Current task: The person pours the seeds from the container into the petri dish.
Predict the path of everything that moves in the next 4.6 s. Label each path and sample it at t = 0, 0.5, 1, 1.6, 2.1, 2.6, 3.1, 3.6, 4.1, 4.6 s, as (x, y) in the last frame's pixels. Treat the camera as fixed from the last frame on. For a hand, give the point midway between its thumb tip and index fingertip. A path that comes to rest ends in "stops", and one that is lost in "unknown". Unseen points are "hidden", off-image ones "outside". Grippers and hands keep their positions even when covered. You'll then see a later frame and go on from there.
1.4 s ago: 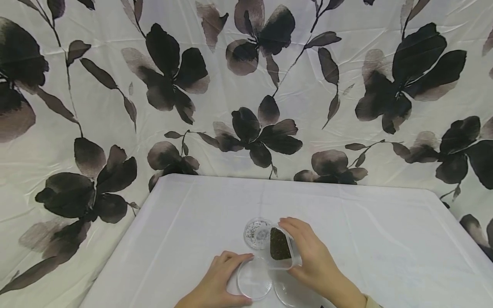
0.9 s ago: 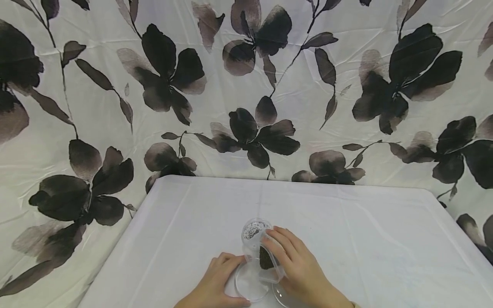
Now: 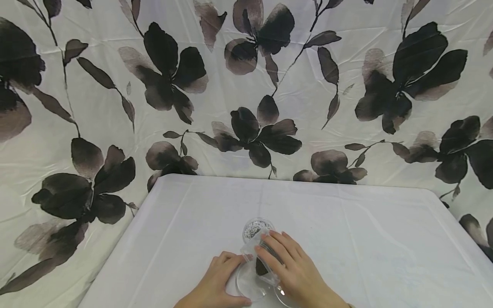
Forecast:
clear plastic seed container: (262, 260) (262, 260) (261, 258) (262, 257) (269, 252) (273, 249) (276, 248) (276, 247) (278, 242) (292, 228)
right hand: (266, 254) (267, 254) (267, 253) (267, 251) (269, 246) (271, 242) (275, 241) (269, 241) (272, 238) (289, 224)

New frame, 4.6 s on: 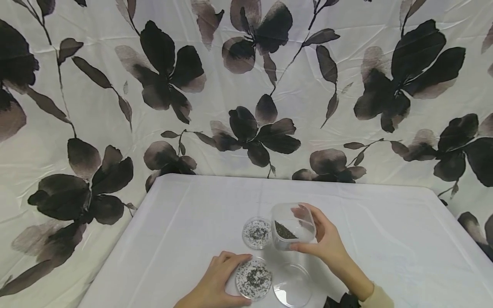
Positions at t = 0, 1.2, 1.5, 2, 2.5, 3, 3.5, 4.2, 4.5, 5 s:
clear plastic seed container: (292, 227) (350, 215) stops
clear petri dish lid: (293, 286) (293, 286) (293, 286) (293, 286) (293, 286) (293, 286) (293, 286) (292, 282) (278, 274) (253, 275)
right hand: (289, 223) (345, 211) (347, 213) (364, 202) (342, 220) (309, 250) (288, 279) (281, 272) (264, 263) (241, 269)

